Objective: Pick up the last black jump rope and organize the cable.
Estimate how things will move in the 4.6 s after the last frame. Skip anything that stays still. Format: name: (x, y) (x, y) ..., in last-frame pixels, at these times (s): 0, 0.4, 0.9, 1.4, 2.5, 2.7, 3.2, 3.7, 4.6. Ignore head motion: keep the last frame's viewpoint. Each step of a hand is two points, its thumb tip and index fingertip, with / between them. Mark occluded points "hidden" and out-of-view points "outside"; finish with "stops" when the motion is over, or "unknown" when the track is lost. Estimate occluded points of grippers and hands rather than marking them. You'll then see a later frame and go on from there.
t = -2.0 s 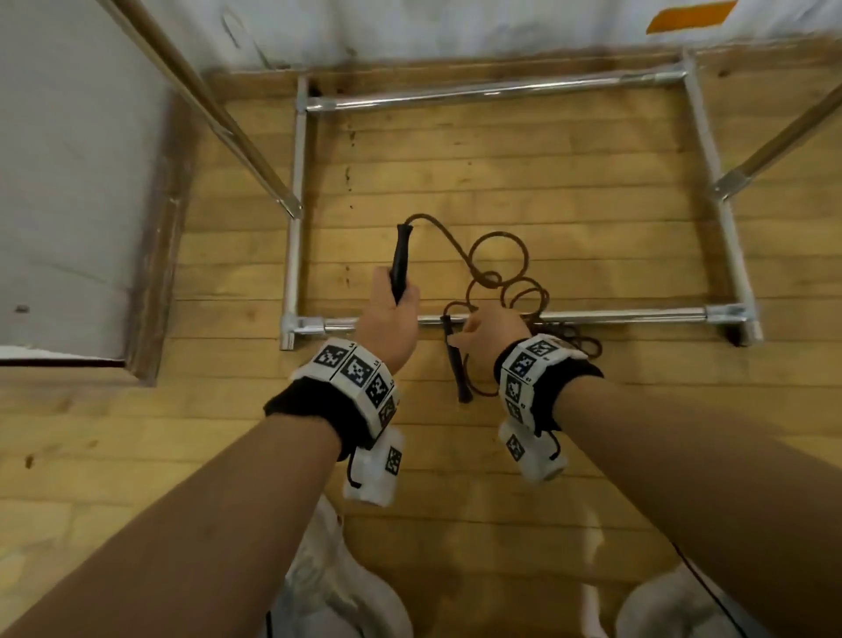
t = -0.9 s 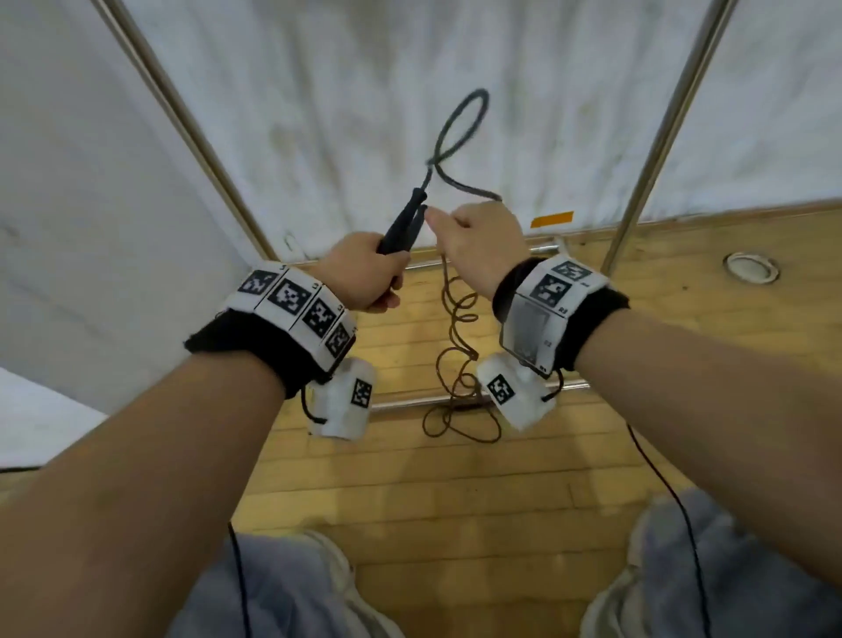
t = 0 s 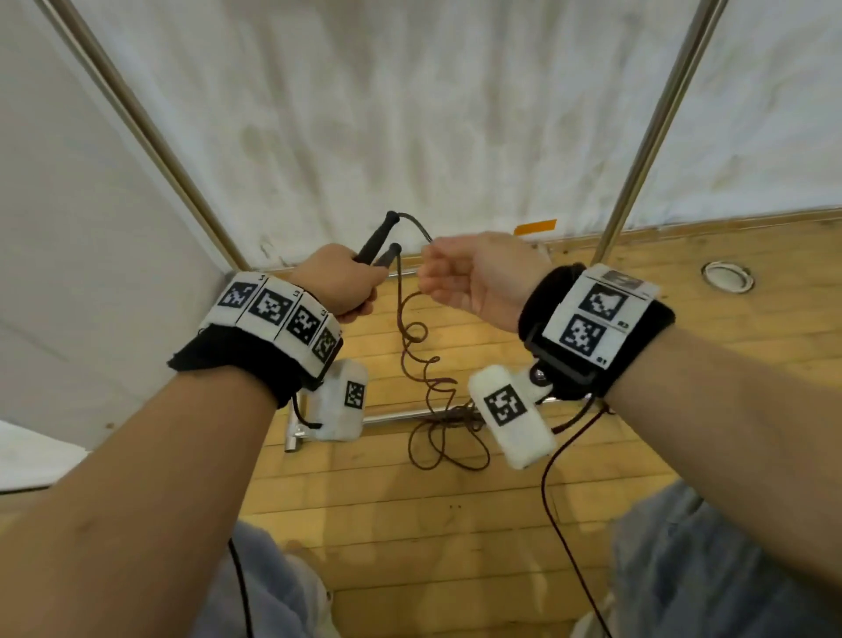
black jump rope: (378, 242) (402, 261) (412, 259) (369, 197) (268, 213) (363, 274) (423, 305) (378, 269) (417, 308)
left hand: (386, 267)/(378, 287) (398, 285)/(400, 290) (407, 278)/(406, 281) (381, 221)/(388, 234) (285, 231)/(288, 239) (372, 287)/(355, 316) (418, 337)/(434, 307) (372, 302)/(370, 287) (410, 324)/(410, 322)
right hand: (439, 241)/(427, 253) (439, 237)/(436, 267) (457, 203)/(451, 243) (443, 237)/(439, 274) (408, 312)/(432, 344) (427, 270)/(441, 294) (450, 250)/(461, 275) (392, 306)/(412, 350) (432, 264)/(449, 287)

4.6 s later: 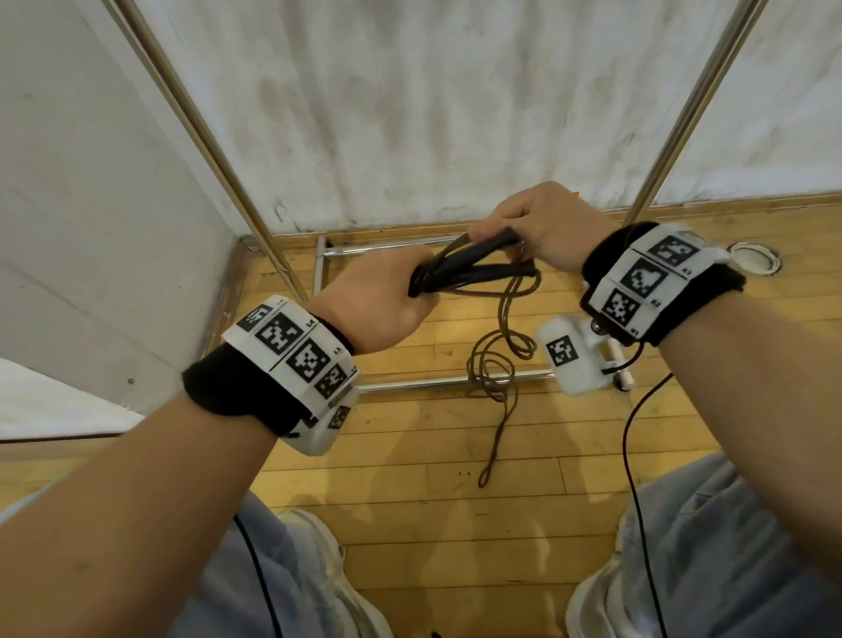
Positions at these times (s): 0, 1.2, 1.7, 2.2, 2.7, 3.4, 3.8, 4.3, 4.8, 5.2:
black jump rope: (445, 270) (449, 291) (398, 226) (393, 284) (433, 288) (378, 218) (420, 295) (441, 271) (386, 232) (435, 311)
left hand: (437, 286)/(437, 284) (437, 307)/(435, 295) (406, 244)/(399, 215) (388, 307)/(387, 293) (435, 306)/(428, 301) (391, 232)/(373, 220) (408, 304)/(418, 273) (463, 298)/(453, 280) (397, 246)/(395, 215) (450, 330)/(438, 304)
right hand: (464, 223)/(479, 249) (447, 231)/(494, 247) (417, 278)/(414, 305) (422, 263)/(440, 295) (446, 232)/(476, 267) (408, 291)/(431, 312) (417, 262)/(448, 294) (457, 220)/(467, 251) (426, 302)/(427, 316) (423, 282)/(444, 290)

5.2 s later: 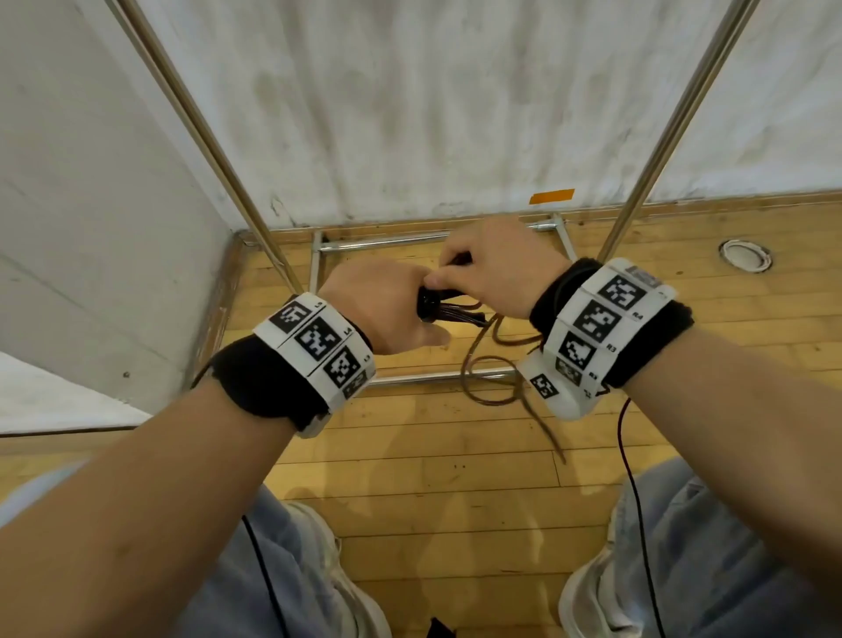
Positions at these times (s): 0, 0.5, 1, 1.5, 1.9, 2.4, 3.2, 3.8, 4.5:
black jump rope: (432, 304) (411, 218) (379, 265) (438, 298) (418, 226) (383, 214) (429, 295) (378, 232) (428, 277)
left hand: (446, 323)/(434, 298) (441, 231)/(424, 219) (384, 278)/(377, 250) (460, 317)/(440, 294) (443, 235)/(439, 238) (404, 220)/(388, 191) (459, 311)/(441, 286) (393, 245)/(376, 209) (457, 290)/(447, 275)
right hand: (420, 275)/(441, 283) (440, 235)/(421, 247) (423, 287)/(444, 305) (441, 240)/(462, 255) (447, 232)/(441, 261) (408, 275)/(415, 298) (434, 242)/(438, 253) (421, 283)/(426, 299) (436, 231)/(443, 252)

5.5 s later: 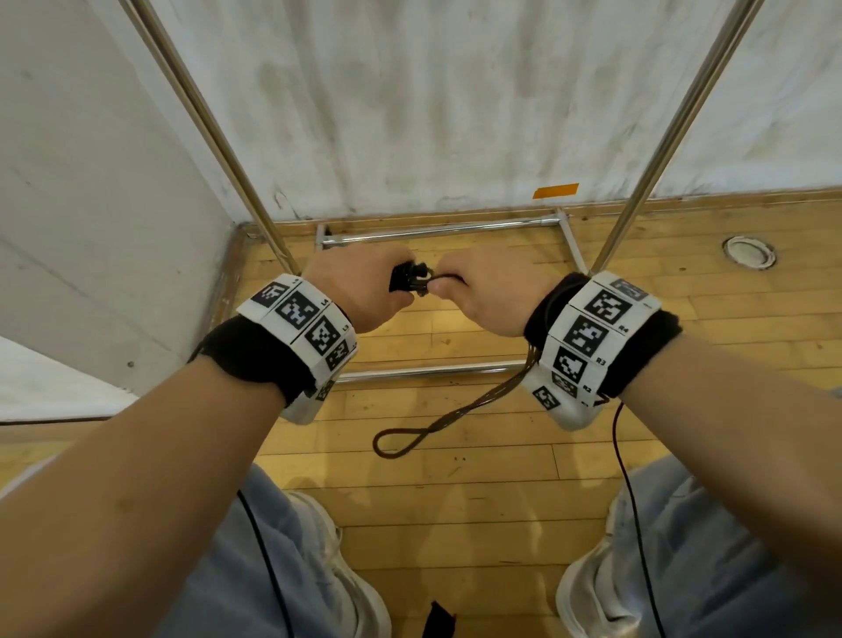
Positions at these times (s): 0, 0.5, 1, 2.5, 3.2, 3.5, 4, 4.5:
black jump rope: (407, 276) (423, 222) (373, 200) (358, 203) (400, 242) (410, 252) (385, 231) (406, 282)
left hand: (414, 285)/(410, 268) (456, 237)/(436, 229) (389, 154)/(389, 163) (350, 147)/(375, 177) (411, 194)/(430, 190) (423, 198)/(434, 198) (401, 230)/(372, 220) (445, 293)/(429, 282)
right hand: (430, 274)/(442, 292) (442, 202)/(441, 237) (414, 267)/(417, 289) (427, 302)/(443, 329) (429, 229)/(415, 212) (419, 243)/(419, 271) (419, 261)/(430, 282) (404, 272)/(423, 282)

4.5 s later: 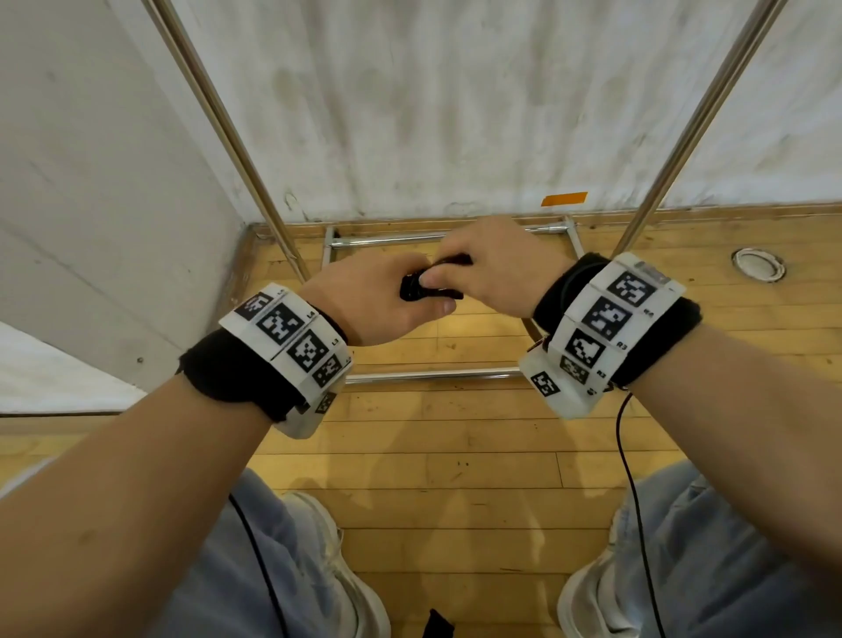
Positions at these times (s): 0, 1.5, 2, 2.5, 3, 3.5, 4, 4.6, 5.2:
black jump rope: (417, 285) (424, 229) (408, 226) (416, 230) (404, 229) (421, 235) (429, 198) (421, 203) (435, 195)
left hand: (455, 297)/(439, 286) (433, 244)/(422, 236) (429, 244)/(418, 223) (425, 233)/(420, 212) (435, 251)/(423, 216) (432, 222)/(429, 193) (465, 201)/(455, 184) (444, 180)/(431, 171) (460, 194)/(443, 175)
right hand: (416, 275)/(433, 286) (455, 246)/(452, 269) (446, 255)/(456, 278) (463, 248)/(476, 274) (457, 247)/(432, 251) (454, 229)/(447, 223) (480, 209)/(465, 172) (472, 178)/(460, 215) (484, 195)/(453, 213)

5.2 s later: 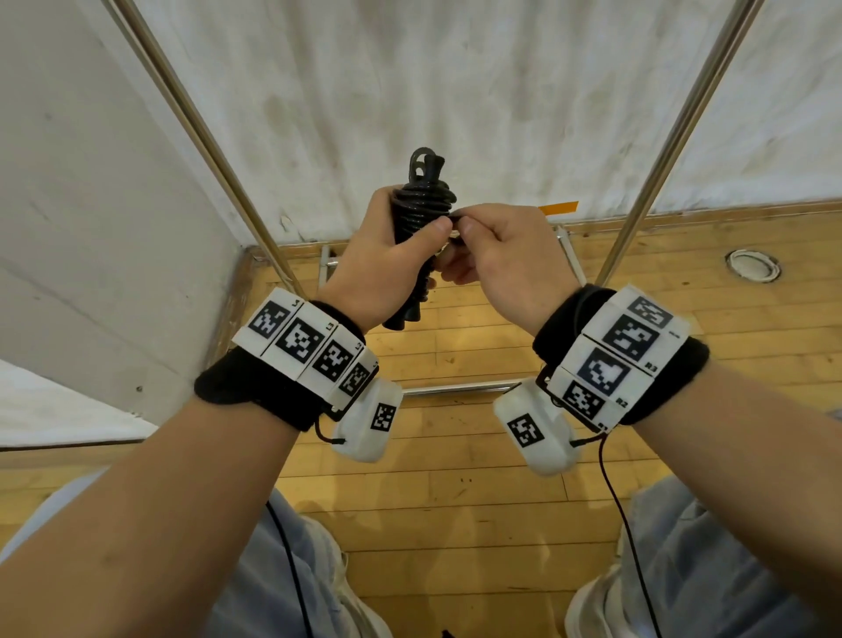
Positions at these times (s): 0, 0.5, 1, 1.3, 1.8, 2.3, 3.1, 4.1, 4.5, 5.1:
black jump rope: (418, 221) (417, 224) (422, 217) (425, 225) (415, 228) (421, 235) (411, 251) (440, 229) (430, 214) (434, 219)
left hand: (442, 219)/(426, 201) (439, 213)/(423, 205) (432, 207)/(432, 192) (462, 248)/(453, 200) (432, 226)/(439, 226) (438, 230)/(438, 211) (433, 232)/(431, 222) (427, 211)/(441, 212) (433, 219)/(421, 183) (438, 227)/(444, 198)
right hand: (467, 219)/(438, 237) (458, 213)/(435, 231) (447, 215)/(438, 236) (432, 218)/(450, 230) (450, 218)/(451, 206) (453, 221)/(455, 213) (423, 260)/(435, 241) (449, 232)/(460, 236) (445, 214)/(445, 228) (468, 217)/(459, 235)

